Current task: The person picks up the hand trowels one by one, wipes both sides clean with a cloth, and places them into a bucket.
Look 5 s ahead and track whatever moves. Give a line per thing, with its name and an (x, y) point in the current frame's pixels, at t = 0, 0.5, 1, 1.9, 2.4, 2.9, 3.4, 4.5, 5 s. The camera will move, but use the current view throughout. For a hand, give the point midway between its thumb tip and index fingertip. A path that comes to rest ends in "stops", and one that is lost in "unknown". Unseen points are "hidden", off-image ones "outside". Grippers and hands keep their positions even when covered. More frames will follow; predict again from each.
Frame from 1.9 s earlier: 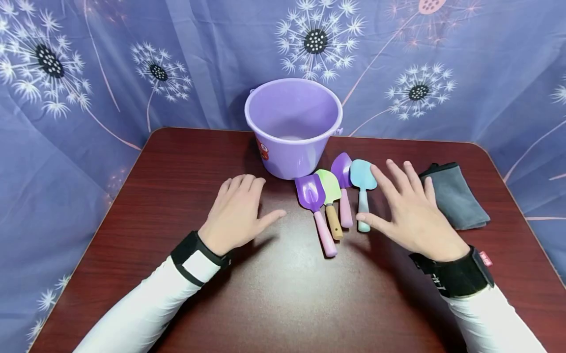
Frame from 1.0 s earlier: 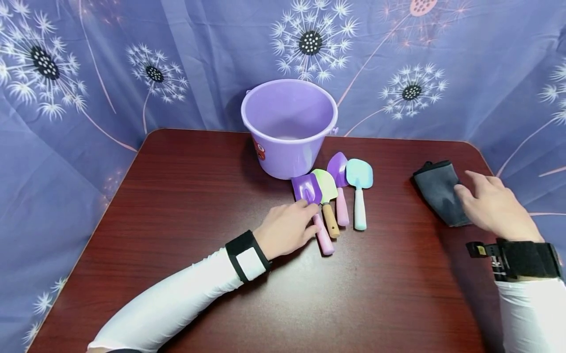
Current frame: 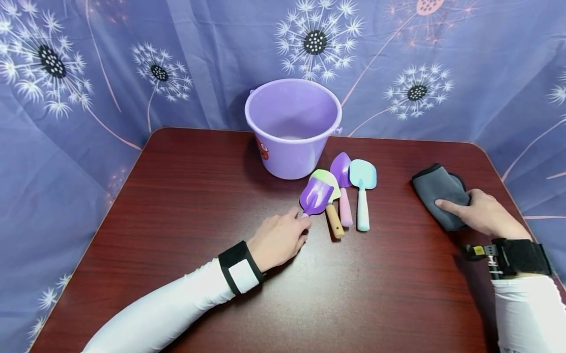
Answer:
purple square-bladed trowel with pink handle: (308, 210) (301, 214) (289, 211) (283, 186) (294, 184) (297, 182) (297, 176) stops
folded gray and pink cloth: (441, 195) (436, 196) (427, 200) (389, 169) (346, 171) (333, 173) (339, 168) (329, 171) (327, 177)
left hand: (309, 235) (290, 232) (276, 227) (265, 200) (279, 193) (282, 190) (280, 186) stops
right hand: (459, 200) (450, 211) (440, 198) (412, 176) (378, 173) (357, 174) (366, 168) (355, 179) (351, 178)

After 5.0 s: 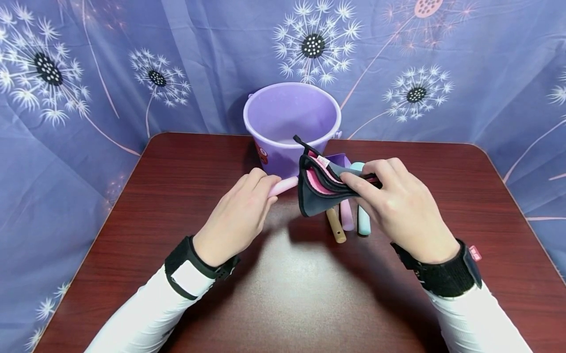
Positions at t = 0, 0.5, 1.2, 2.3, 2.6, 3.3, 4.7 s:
folded gray and pink cloth: (326, 184) (336, 177) (348, 164) (323, 186) (325, 190) (342, 180) (337, 190)
right hand: (351, 182) (363, 175) (376, 172) (346, 193) (348, 191) (371, 179) (365, 182)

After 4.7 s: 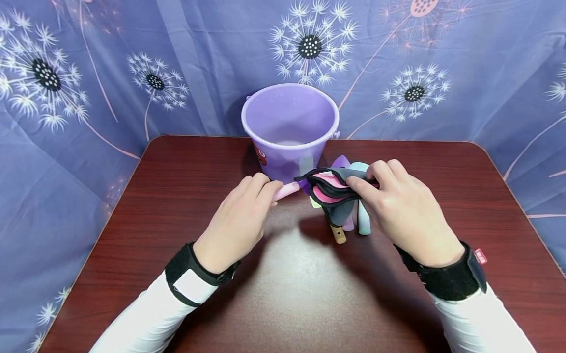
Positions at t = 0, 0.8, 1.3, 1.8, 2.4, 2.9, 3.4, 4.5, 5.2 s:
folded gray and pink cloth: (335, 190) (329, 194) (333, 190) (346, 182) (350, 181) (336, 190) (330, 195) (334, 190) (352, 176)
right hand: (363, 182) (351, 188) (359, 184) (377, 175) (378, 172) (360, 181) (353, 189) (362, 183) (379, 172)

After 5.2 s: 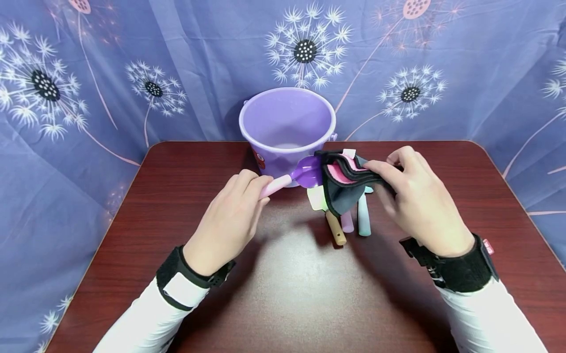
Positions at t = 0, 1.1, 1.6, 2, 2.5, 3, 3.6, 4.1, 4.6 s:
purple square-bladed trowel with pink handle: (292, 177) (289, 169) (302, 184) (304, 194) (301, 196) (304, 194) stops
folded gray and pink cloth: (348, 177) (371, 156) (360, 168) (341, 185) (333, 194) (349, 183) (365, 170) (352, 181) (335, 190)
left hand: (272, 189) (272, 187) (281, 197) (285, 204) (289, 209) (284, 206) (283, 204) (284, 209) (286, 210)
right hand: (375, 174) (402, 156) (391, 164) (369, 176) (359, 186) (376, 171) (391, 162) (376, 173) (360, 183)

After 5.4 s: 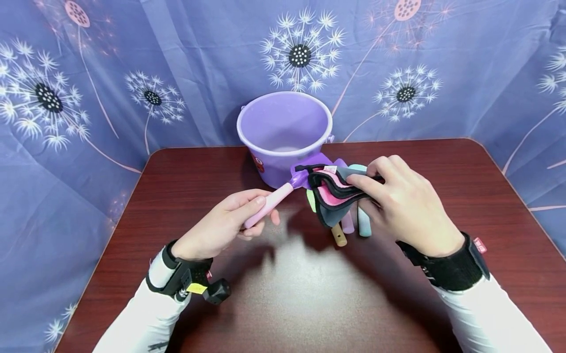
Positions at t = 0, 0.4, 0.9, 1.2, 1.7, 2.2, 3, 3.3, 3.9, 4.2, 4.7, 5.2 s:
purple square-bladed trowel with pink handle: (292, 184) (292, 186) (295, 191) (297, 193) (298, 194) (299, 198) stops
folded gray and pink cloth: (337, 191) (351, 182) (357, 179) (350, 184) (333, 197) (326, 204) (343, 188) (352, 182) (355, 179) (353, 181) (343, 190) (345, 185)
left hand: (276, 203) (274, 206) (277, 210) (279, 210) (281, 211) (284, 214) (284, 218) (282, 218) (279, 215) stops
right hand: (361, 185) (378, 176) (384, 175) (376, 179) (355, 194) (346, 201) (369, 182) (377, 176) (380, 173) (376, 175) (366, 183) (370, 180)

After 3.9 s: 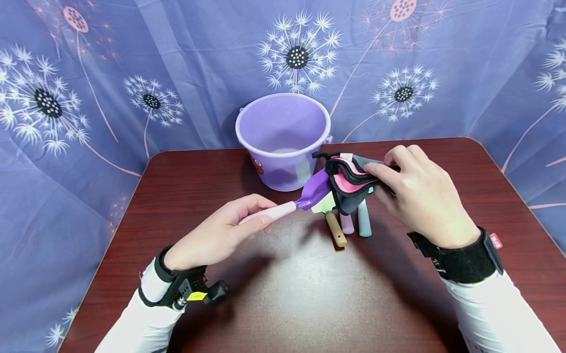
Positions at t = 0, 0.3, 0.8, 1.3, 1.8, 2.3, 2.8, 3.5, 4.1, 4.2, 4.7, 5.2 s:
purple square-bladed trowel with pink handle: (296, 205) (297, 205) (298, 206) (296, 203) (297, 203) (296, 201) (292, 199) (295, 198) (295, 203) (294, 203) (285, 202) (263, 173)
folded gray and pink cloth: (353, 179) (351, 181) (342, 191) (343, 186) (341, 188) (328, 200) (326, 203) (342, 196) (350, 187) (355, 185) (358, 180) (357, 180)
left hand: (278, 216) (276, 216) (277, 218) (277, 215) (276, 215) (277, 215) (274, 213) (274, 212) (274, 213) (272, 213) (262, 211) (245, 184)
right hand: (378, 173) (374, 175) (364, 183) (368, 179) (368, 180) (348, 194) (348, 197) (364, 187) (374, 179) (376, 176) (383, 172) (386, 172)

